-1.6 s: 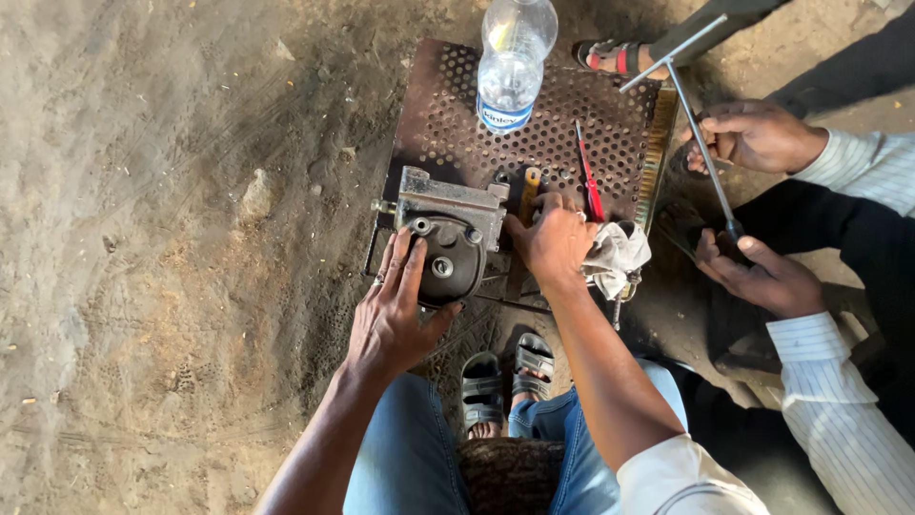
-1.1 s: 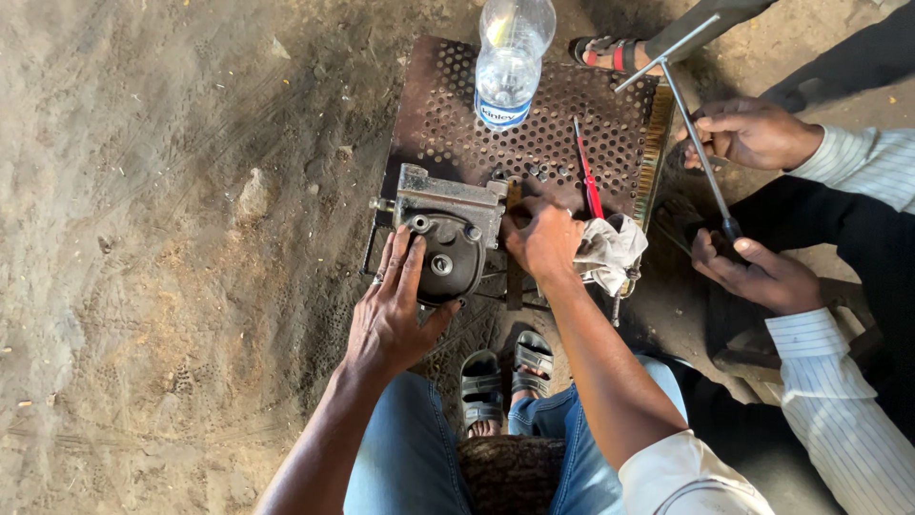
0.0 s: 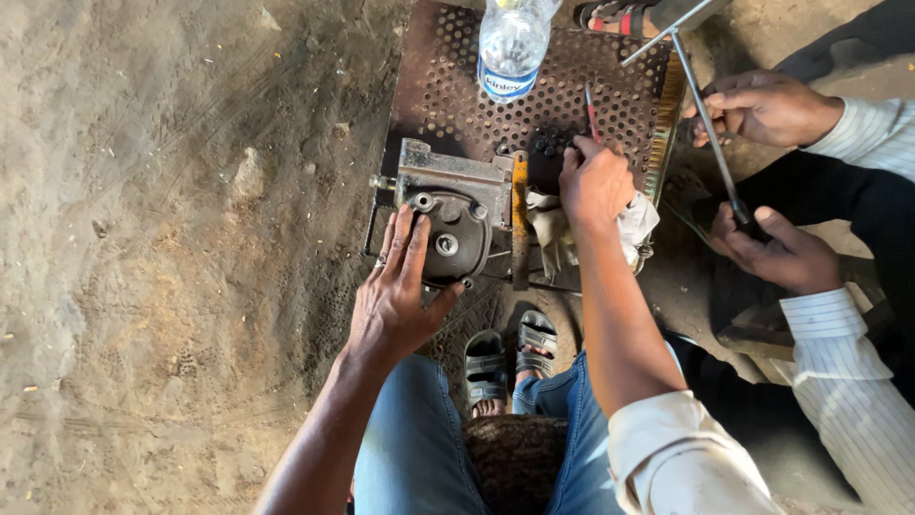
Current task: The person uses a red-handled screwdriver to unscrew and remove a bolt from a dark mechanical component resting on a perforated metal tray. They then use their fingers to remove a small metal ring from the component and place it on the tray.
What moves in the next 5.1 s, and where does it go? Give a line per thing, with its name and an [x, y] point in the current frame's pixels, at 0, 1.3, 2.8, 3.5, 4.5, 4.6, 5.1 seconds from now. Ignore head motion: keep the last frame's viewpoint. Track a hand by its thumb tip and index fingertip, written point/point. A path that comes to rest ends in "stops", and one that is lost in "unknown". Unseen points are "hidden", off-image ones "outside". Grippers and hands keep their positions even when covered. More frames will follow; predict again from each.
left hand: [458, 287]/[418, 216] [458, 288]/[417, 215] [421, 300]/[394, 281] [417, 288]/[410, 274] stops
right hand: [571, 151]/[578, 140] [554, 141]/[560, 139] [419, 293]/[405, 278] [451, 265]/[435, 238] stops

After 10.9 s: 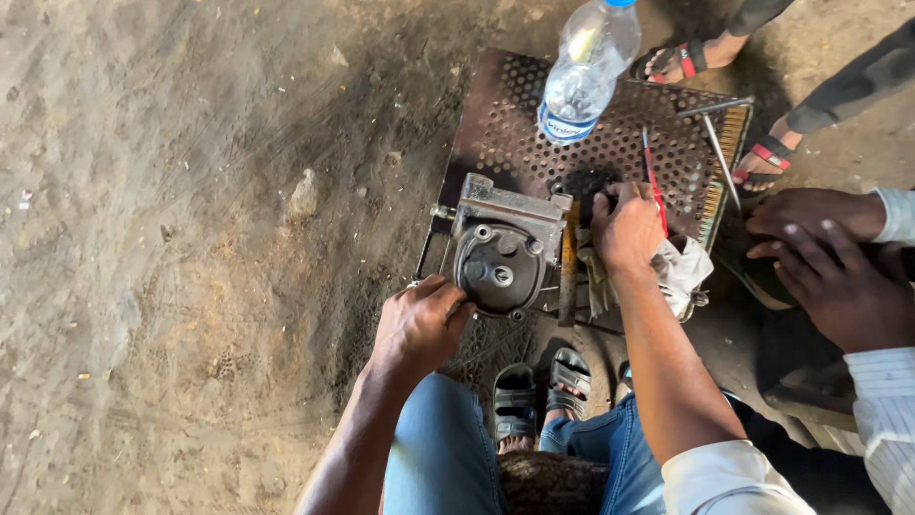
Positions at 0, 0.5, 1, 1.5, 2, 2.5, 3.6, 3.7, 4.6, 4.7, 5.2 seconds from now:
small steel bolt: hidden [569, 196] [483, 231] [481, 232] [479, 233] hidden hidden hidden hidden hidden hidden
right hand: [599, 198]/[612, 192] [571, 193]/[578, 188] [491, 240]/[491, 223] [481, 239]/[485, 223] [485, 245]/[480, 219] [475, 240]/[483, 222] [477, 244]/[481, 221] [481, 243]/[476, 225] [484, 245]/[479, 225] [481, 243]/[488, 225] [483, 244]/[479, 224]

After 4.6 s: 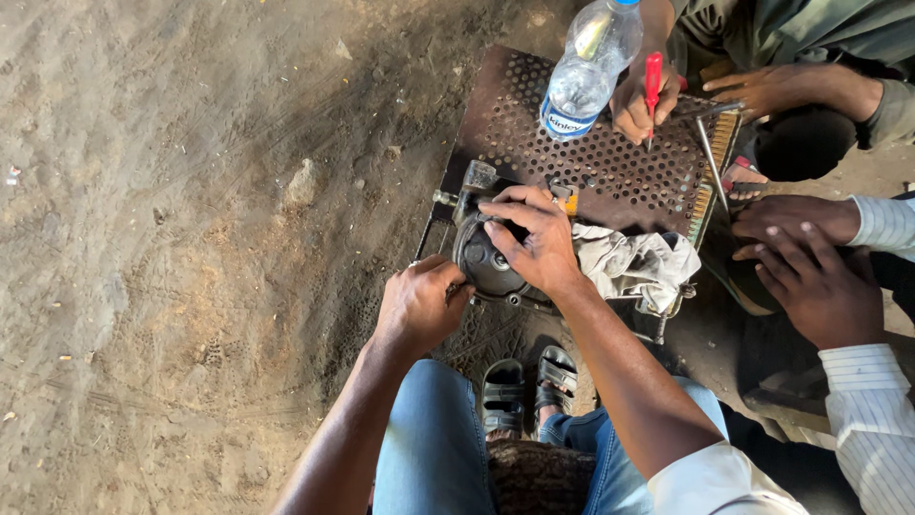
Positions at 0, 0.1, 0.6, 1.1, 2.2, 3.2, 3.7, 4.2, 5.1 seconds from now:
small steel bolt: hidden hidden hidden hidden hidden hidden [600, 168] [535, 283] [515, 292]
left hand: [471, 289]/[457, 287] [471, 290]/[458, 287] [470, 290]/[460, 285] [472, 290]/[459, 286] [510, 317]/[501, 294] [505, 298]/[504, 288] [499, 305]/[504, 292] [498, 307]/[495, 286] [495, 304]/[494, 283]
right hand: [490, 229]/[485, 209] [486, 228]/[494, 210] [489, 228]/[486, 208] [491, 231]/[489, 201] [538, 200]/[539, 195] [590, 179]/[599, 173] [610, 177]/[610, 165] [552, 293]/[543, 274] [517, 305]/[522, 290]

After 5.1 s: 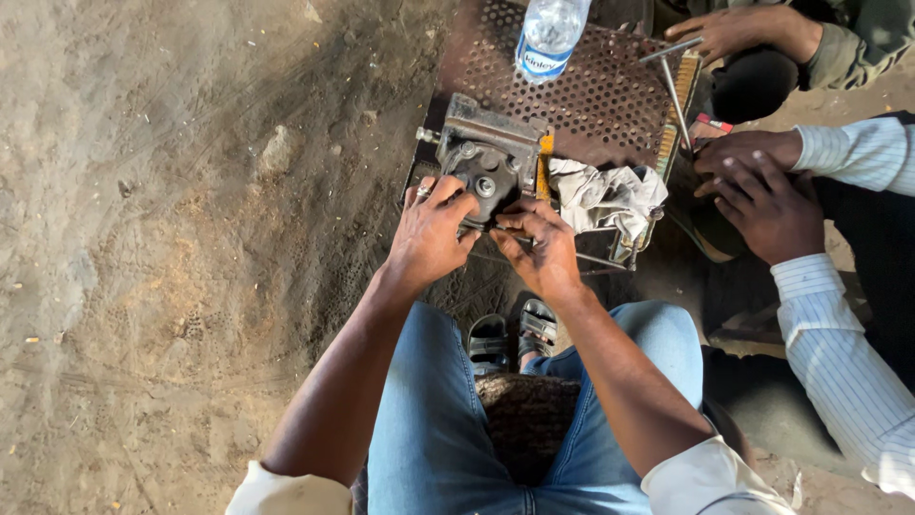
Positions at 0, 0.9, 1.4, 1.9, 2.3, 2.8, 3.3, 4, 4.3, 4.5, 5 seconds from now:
left hand: [475, 237]/[473, 214] [474, 229]/[468, 207] [465, 217]/[445, 208] stops

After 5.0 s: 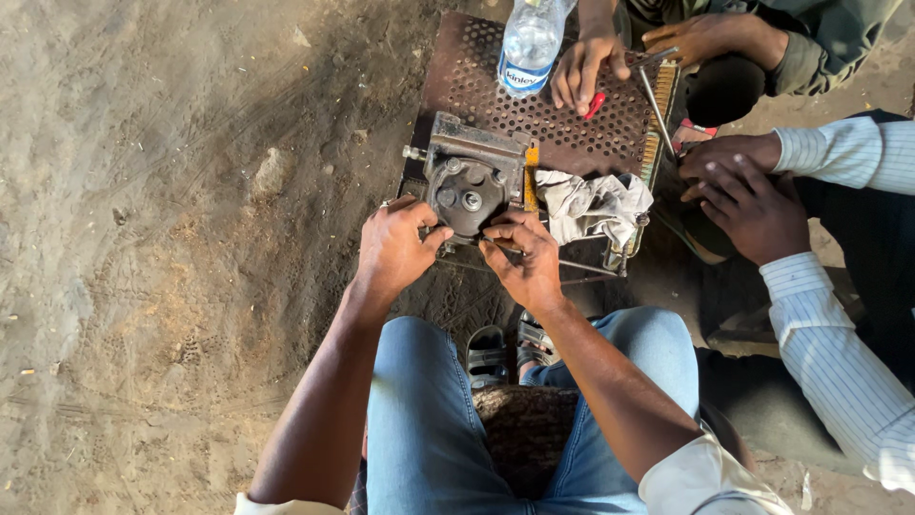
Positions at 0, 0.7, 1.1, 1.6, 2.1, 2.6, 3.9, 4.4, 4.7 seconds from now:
red-handled screwdriver: [592, 107] [592, 107] [592, 107] [596, 102] [595, 89] [615, 80] [500, 151] [515, 137] [504, 145]
left hand: [449, 233]/[430, 226] [449, 231]/[432, 225] [471, 239]/[464, 187] [469, 234]/[466, 179] [466, 221]/[467, 186] [464, 236]/[461, 187] [460, 238]/[459, 188] [459, 237]/[437, 171] [459, 236]/[455, 180]
right hand: [483, 246]/[488, 234] [482, 244]/[489, 233] [564, 181]/[574, 171] [574, 114]/[619, 85] [584, 98]/[588, 100] [614, 75]/[646, 49] [486, 154]/[531, 113] [504, 126]/[541, 87] [494, 140]/[531, 102]

